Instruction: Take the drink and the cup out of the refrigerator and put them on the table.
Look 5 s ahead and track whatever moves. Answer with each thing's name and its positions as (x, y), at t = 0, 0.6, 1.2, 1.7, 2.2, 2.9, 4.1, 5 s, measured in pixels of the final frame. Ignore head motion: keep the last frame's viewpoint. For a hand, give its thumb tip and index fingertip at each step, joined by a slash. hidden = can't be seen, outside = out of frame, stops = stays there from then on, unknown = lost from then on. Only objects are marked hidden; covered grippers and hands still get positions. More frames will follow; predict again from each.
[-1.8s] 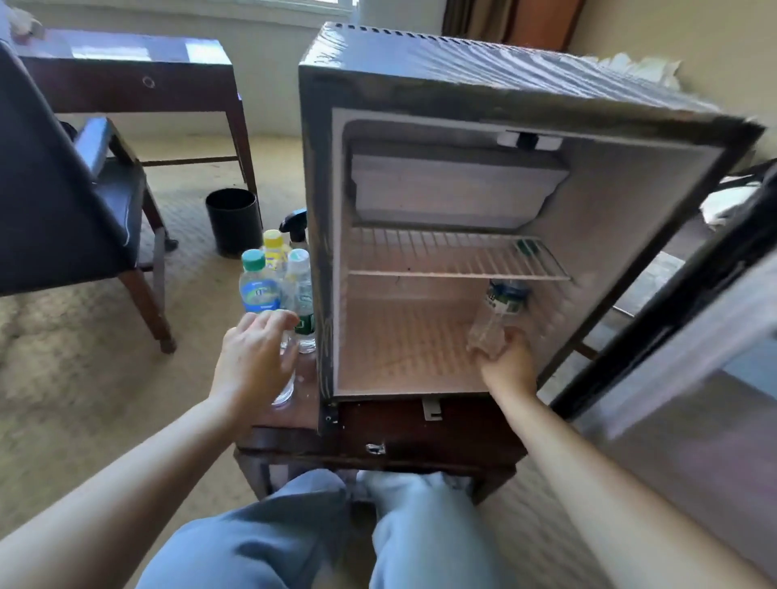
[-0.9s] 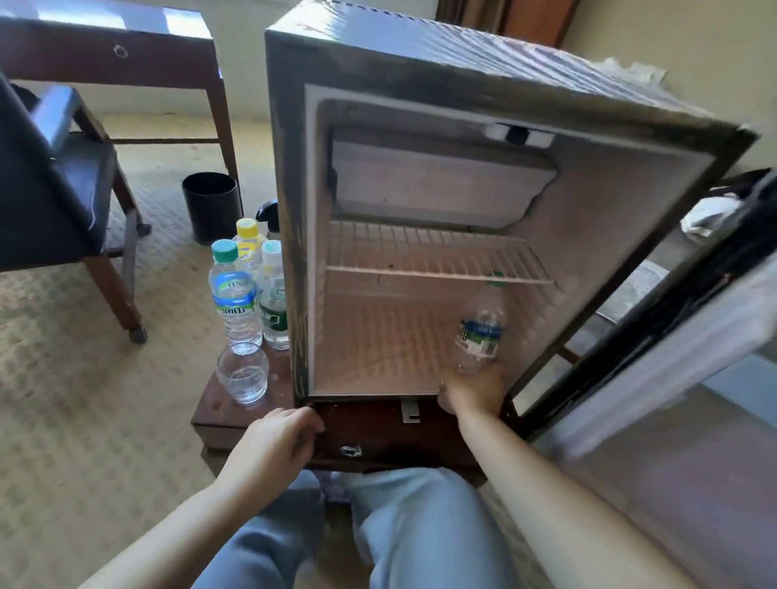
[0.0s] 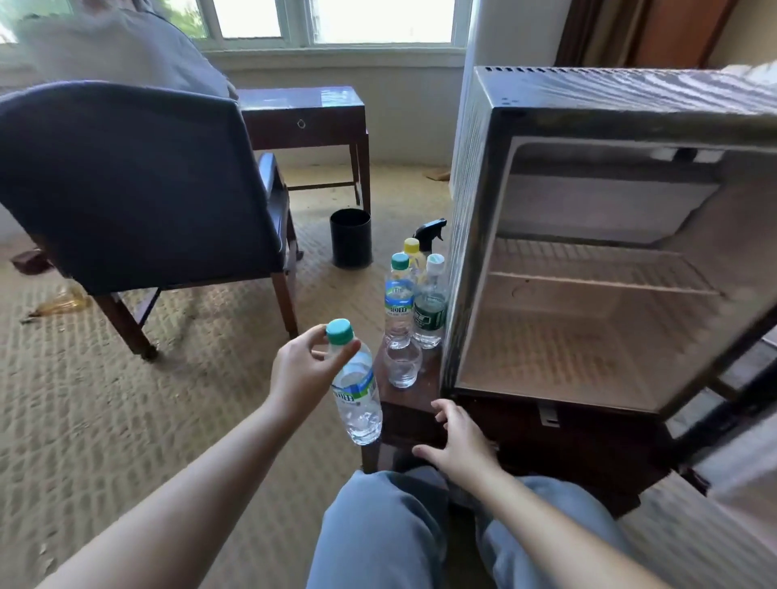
clear water bottle with green cap and blue label: (354, 386) (365, 338) (387, 333) (381, 329) stops
mini refrigerator door: (743, 455) (743, 455) (743, 455) (743, 455) (743, 455) outside (704, 472) (658, 261)
left hand: (359, 342)/(346, 331) (369, 303)/(357, 298) (405, 306)/(383, 288) (400, 306)/(372, 278) (568, 323)/(542, 283) outside (655, 486)/(692, 352) (573, 154)/(553, 136)
right hand: (411, 447)/(430, 404) (434, 430)/(447, 407) (454, 432)/(466, 414) (482, 428)/(493, 413) (730, 429)/(752, 412) outside (752, 502)/(760, 437) (696, 200)/(686, 187)

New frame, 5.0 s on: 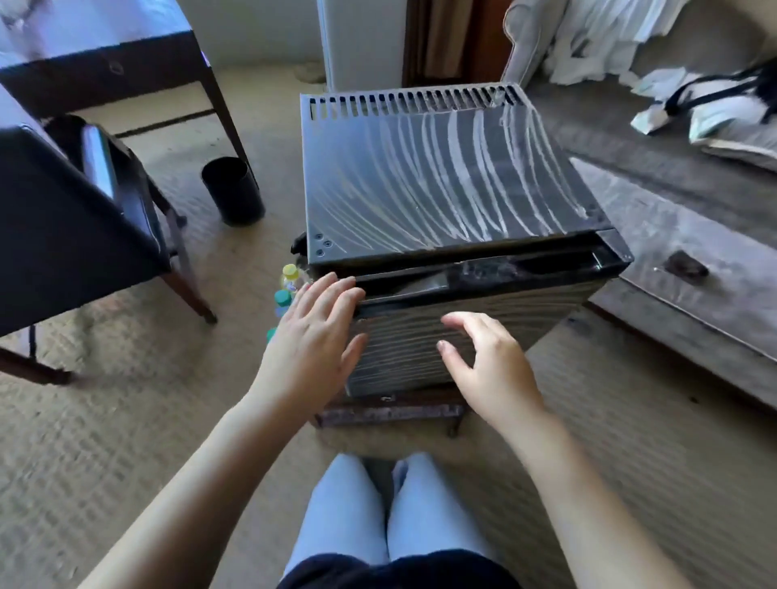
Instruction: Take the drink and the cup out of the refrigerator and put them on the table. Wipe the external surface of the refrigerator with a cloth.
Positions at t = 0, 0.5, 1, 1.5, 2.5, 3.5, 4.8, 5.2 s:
brown cloth: (686, 265) (686, 265) (686, 265) (686, 265) (688, 264) outside (675, 95) (569, 59)
left hand: (362, 337)/(355, 298) (531, 355)/(538, 323) outside outside (695, 246)/(682, 247) outside/(775, 96) outside (562, 46)/(558, 7)
right hand: (442, 343)/(442, 322) (613, 420)/(616, 399) outside outside (693, 276)/(688, 267) outside (721, 41)/(706, 36) outside/(616, 7)

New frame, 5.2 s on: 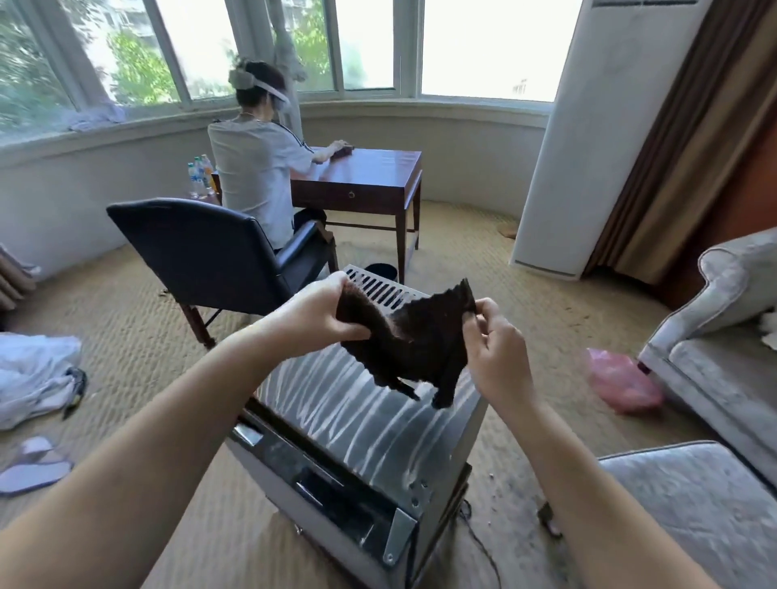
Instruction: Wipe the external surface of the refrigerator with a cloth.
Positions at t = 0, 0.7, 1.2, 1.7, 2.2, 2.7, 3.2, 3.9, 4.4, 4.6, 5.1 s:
brown cloth: (410, 340) (347, 327) (366, 358) (364, 347) (359, 361) (386, 329) (484, 331) (472, 335) (487, 326) (449, 359) (434, 367)
left hand: (368, 330)/(357, 306) (320, 276)/(322, 262) (353, 305)/(370, 299) (344, 306)/(347, 300) (345, 341)/(355, 329) (395, 296)/(406, 314) (368, 303)/(376, 304) (405, 322)/(412, 319) (383, 324)/(391, 320) (367, 327)/(375, 323) (346, 347)/(357, 340)
right hand: (467, 313)/(458, 323) (421, 328)/(412, 310) (436, 369)/(430, 353) (437, 387)/(426, 373) (405, 386)/(416, 375) (405, 327)/(417, 333) (478, 345)/(490, 328) (477, 351)/(474, 335) (492, 339)/(488, 326) (462, 385)/(455, 368) (445, 388)/(439, 367)

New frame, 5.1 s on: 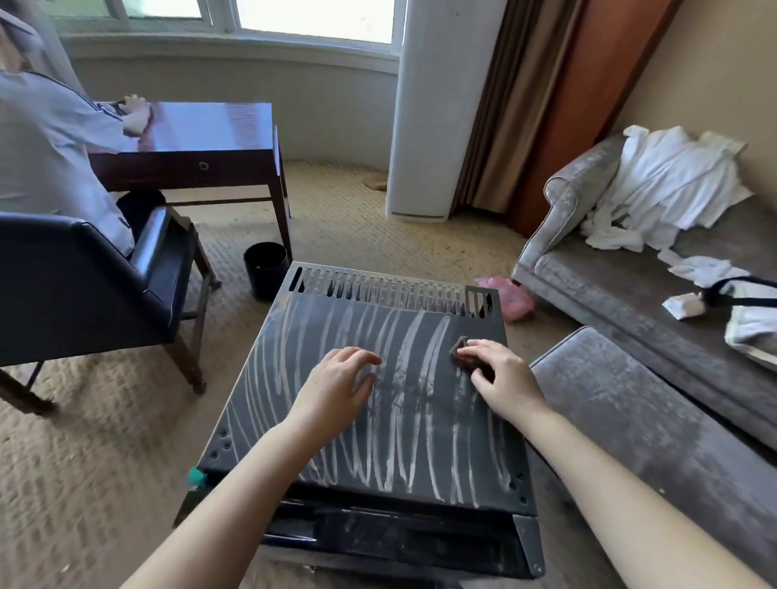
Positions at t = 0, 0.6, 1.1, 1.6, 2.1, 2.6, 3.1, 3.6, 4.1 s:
brown cloth: (469, 356) (476, 368) (489, 398) (476, 449) (474, 496) (492, 523) (474, 469) (451, 516) (384, 509)
left hand: (373, 369)/(378, 355) (385, 435)/(390, 410) (364, 455)/(349, 427) (354, 457)/(339, 435) (357, 459)/(336, 441) (360, 462)/(343, 446) (359, 460)/(340, 445) (346, 460)/(344, 448) (327, 468)/(337, 455)
right hand: (479, 372)/(462, 352) (487, 385)/(466, 366) (502, 417)/(478, 399) (493, 468)/(468, 450) (492, 520)/(464, 498) (514, 547)/(485, 527) (490, 494)/(472, 469) (453, 540)/(455, 529) (383, 524)/(382, 512)

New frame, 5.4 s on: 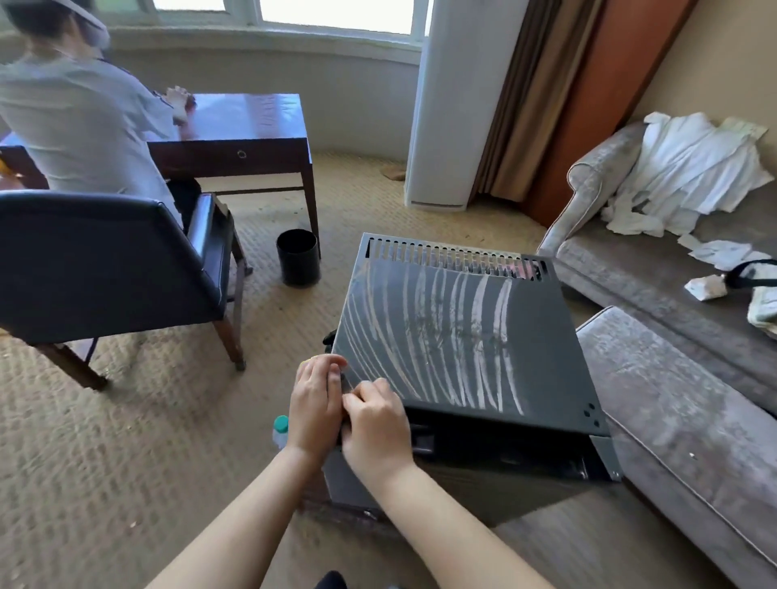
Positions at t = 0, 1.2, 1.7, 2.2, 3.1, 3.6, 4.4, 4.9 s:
brown cloth: (350, 395) (319, 388) (326, 358) (338, 311) (359, 241) (428, 240) (506, 251) (477, 253)
left hand: (331, 364)/(344, 365) (276, 352)/(283, 355) (275, 351)/(278, 354) (261, 335)/(267, 336) (275, 289)/(281, 288) (341, 266)/(344, 263) (363, 250)/(359, 239) (363, 250)/(359, 239)
right hand: (345, 425)/(343, 419) (323, 402)/(311, 381) (326, 369)/(317, 348) (335, 318)/(332, 308) (358, 244)/(356, 236) (433, 241)/(430, 235) (508, 255)/(500, 249) (483, 257)/(477, 251)

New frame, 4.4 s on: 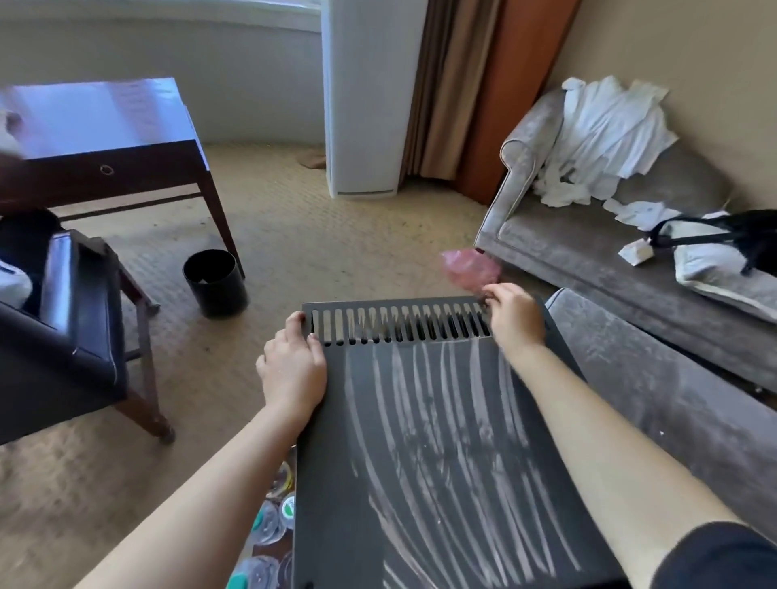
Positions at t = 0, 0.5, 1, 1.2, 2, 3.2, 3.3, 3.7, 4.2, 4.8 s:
brown cloth: (490, 296) (458, 307) (544, 318) (530, 307) (539, 295) (518, 309) (548, 313) (354, 326) (414, 313) (449, 324)
left hand: (308, 334)/(298, 315) (308, 335)/(298, 315) (306, 333)/(300, 317) (306, 334)/(300, 317) (308, 334)/(301, 316) (307, 332)/(301, 315) (307, 331)/(300, 314) (302, 323)/(306, 318) (291, 358)/(291, 350) (265, 385)/(276, 372)
right hand: (495, 303)/(483, 293) (466, 312)/(456, 302) (548, 333)/(540, 323) (537, 317)/(527, 306) (542, 294)/(537, 291) (527, 325)/(517, 313) (553, 330)/(545, 318) (359, 337)/(348, 331) (414, 325)/(404, 315) (459, 344)/(444, 325)

